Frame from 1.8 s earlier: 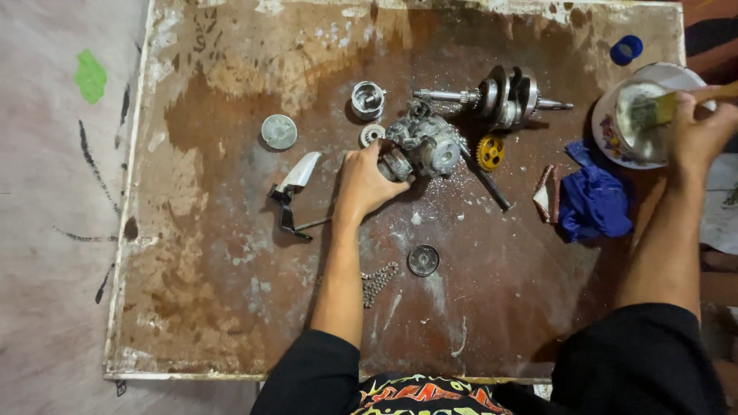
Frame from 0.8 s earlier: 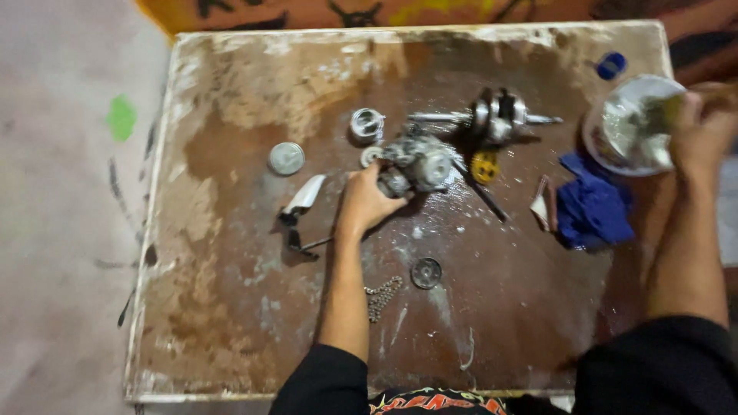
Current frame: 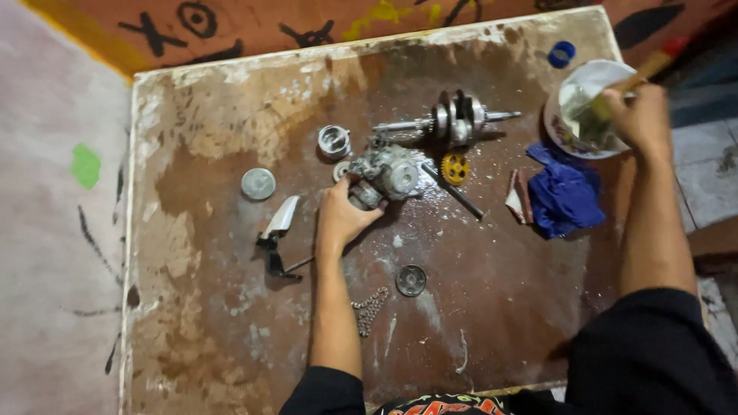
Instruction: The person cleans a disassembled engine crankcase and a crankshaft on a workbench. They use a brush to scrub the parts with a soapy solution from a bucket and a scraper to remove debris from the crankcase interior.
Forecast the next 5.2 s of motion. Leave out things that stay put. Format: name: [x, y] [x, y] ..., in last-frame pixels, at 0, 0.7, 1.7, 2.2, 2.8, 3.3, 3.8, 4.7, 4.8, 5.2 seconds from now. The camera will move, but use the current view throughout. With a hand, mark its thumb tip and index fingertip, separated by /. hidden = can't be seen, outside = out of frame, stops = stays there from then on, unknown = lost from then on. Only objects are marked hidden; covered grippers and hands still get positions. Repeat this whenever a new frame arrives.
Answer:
wooden paintbrush with red tip: [628, 88] hidden [374, 220] [391, 223] [370, 217] [416, 149] [454, 96] [407, 107] [407, 125] [445, 126]
grey metal carburetor-like engine part: [386, 175] [371, 177] [365, 173] [366, 172] [355, 170] [361, 171] stops
left hand: [383, 208]/[363, 179] [369, 210]/[343, 184] [355, 201]/[340, 186] [361, 203]/[342, 185] [358, 201]/[342, 177] [360, 203]/[341, 179] [361, 205]/[341, 176] [361, 205]/[341, 177] stops

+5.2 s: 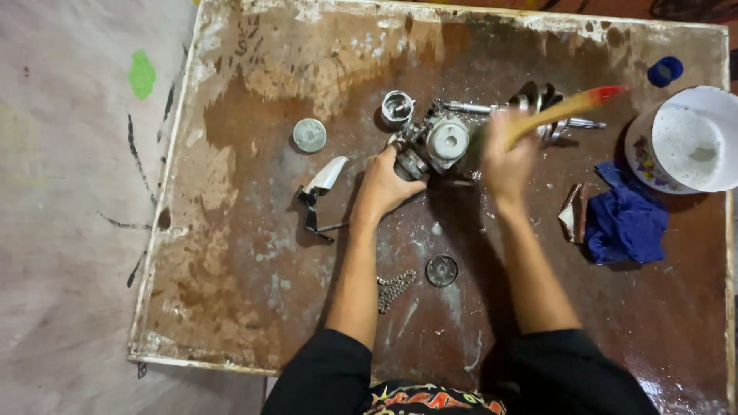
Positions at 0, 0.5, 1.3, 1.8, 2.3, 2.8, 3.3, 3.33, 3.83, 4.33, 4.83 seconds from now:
wooden paintbrush with red tip: [542, 118] [524, 145] [549, 150] [515, 166] [460, 182] [417, 196] [553, 151] [547, 142] [516, 121] [727, 126] [709, 120]
left hand: [424, 184]/[407, 153] [424, 183]/[408, 149] [422, 182]/[408, 151] [428, 176]/[410, 147] [424, 177]/[406, 146] [414, 166]/[404, 154] [422, 177]/[406, 143] [422, 177]/[406, 144] [424, 182]/[407, 148] [432, 178]/[413, 147] [429, 177]/[413, 144]
right hand: [506, 116]/[503, 119] [494, 134]/[489, 140] [503, 127]/[500, 138] [466, 138]/[466, 147] [427, 154]/[437, 157] [398, 171]/[406, 164] [503, 130]/[494, 137] [497, 128]/[488, 137] [492, 118]/[488, 137] [733, 114]/[722, 119] [678, 134]/[688, 137]

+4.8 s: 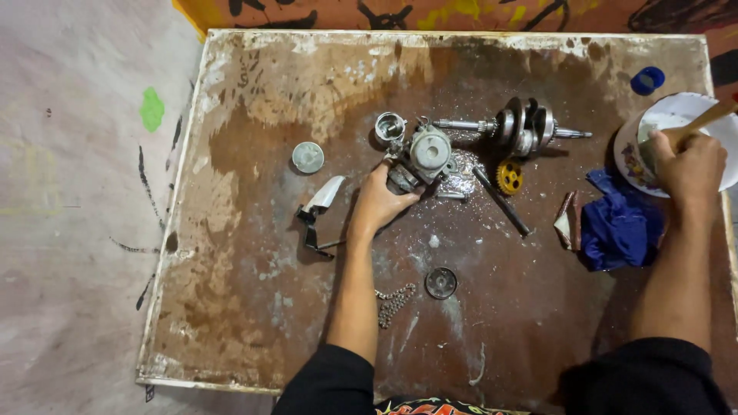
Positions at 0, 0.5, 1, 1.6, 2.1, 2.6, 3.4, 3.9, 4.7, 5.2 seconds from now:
wooden paintbrush with red tip: [690, 129] [692, 133] [665, 113] [423, 151] [518, 73] [448, 84] [423, 100] [468, 153] [474, 116] [421, 181]
grey metal carburetor-like engine part: [420, 156] [421, 158] [417, 158] [405, 161] [415, 157] [413, 155] [418, 163] [414, 153] [408, 159] [418, 147]
right hand: [661, 144]/[671, 146] [653, 151]/[665, 153] [646, 110]/[638, 116] [414, 133]/[421, 131] [458, 83]/[462, 98] [424, 98]/[425, 104] [406, 123]/[416, 115] [438, 154]/[446, 169] [437, 127]/[439, 132] [409, 175]/[413, 174]

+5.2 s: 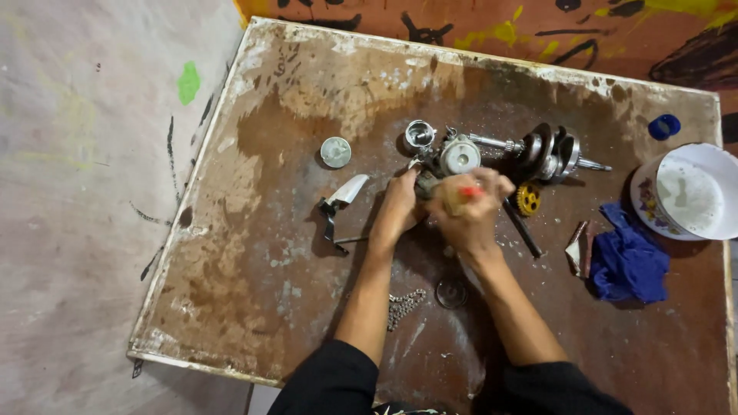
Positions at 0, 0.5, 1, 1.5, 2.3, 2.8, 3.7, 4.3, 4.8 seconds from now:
wooden paintbrush with red tip: [454, 193] [555, 119] [518, 129] [508, 146] [524, 175] [507, 185] [734, 192] [727, 201] outside
right hand: [443, 185]/[449, 185] [500, 117]/[501, 110] [487, 140]/[500, 125] [490, 139]/[493, 135] [504, 161]/[497, 152] [481, 166]/[480, 152] outside [718, 199]/[726, 199] unknown

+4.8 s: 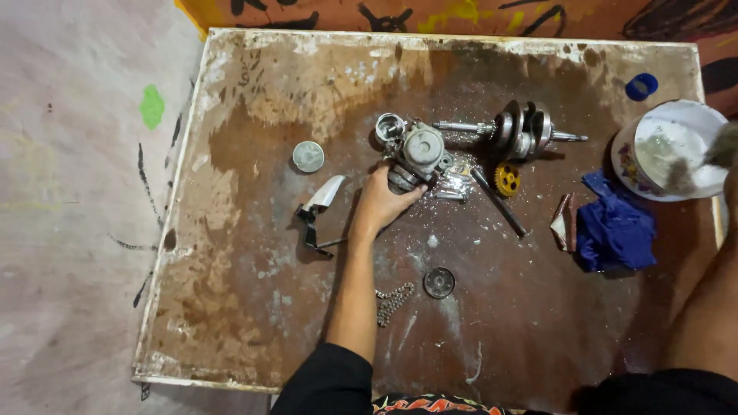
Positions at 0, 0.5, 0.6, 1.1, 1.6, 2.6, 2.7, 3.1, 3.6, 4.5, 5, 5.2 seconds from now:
wooden paintbrush with red tip: [709, 136] [720, 129] [723, 127] [484, 116] [512, 125] [568, 163] [562, 163] [523, 163] [519, 150] [481, 169] stops
grey metal carburetor-like engine part: [416, 156] [416, 152] [414, 152] [417, 149] [416, 154] [439, 160] [433, 160] [419, 150] stops
left hand: [424, 188]/[405, 169] [424, 187]/[407, 168] [423, 187]/[405, 169] [422, 186]/[404, 164] [422, 188]/[403, 165] [436, 199]/[423, 174] [434, 197]/[420, 174] [425, 183]/[407, 172] stops

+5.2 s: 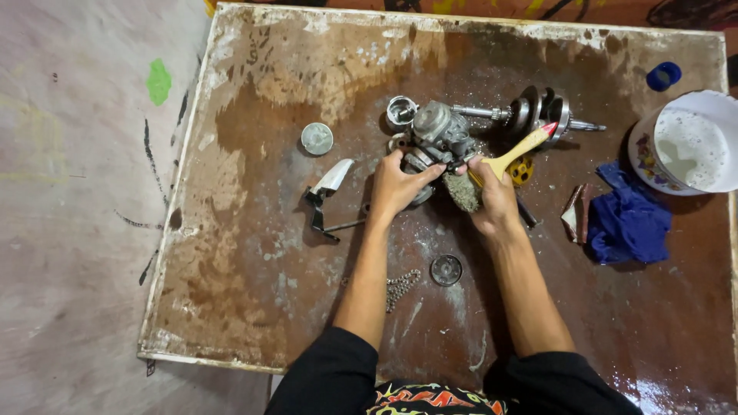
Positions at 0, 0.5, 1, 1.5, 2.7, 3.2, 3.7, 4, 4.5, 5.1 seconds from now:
wooden paintbrush with red tip: [503, 163] [504, 158] [502, 151] [533, 119] [520, 106] [500, 77] [504, 101] [549, 95] [507, 104] [551, 107]
grey metal carburetor-like engine part: [436, 136] [438, 135] [436, 135] [438, 133] [429, 134] [426, 132] [434, 138] [431, 136] [438, 139] [450, 149]
right hand: [473, 159]/[470, 161] [479, 153]/[475, 156] [479, 151]/[476, 154] [506, 116]/[503, 126] [499, 102]/[491, 111] [480, 83]/[483, 89] [473, 102]/[475, 109] [499, 94]/[497, 105] [490, 108]/[486, 124] [515, 115]/[513, 138]

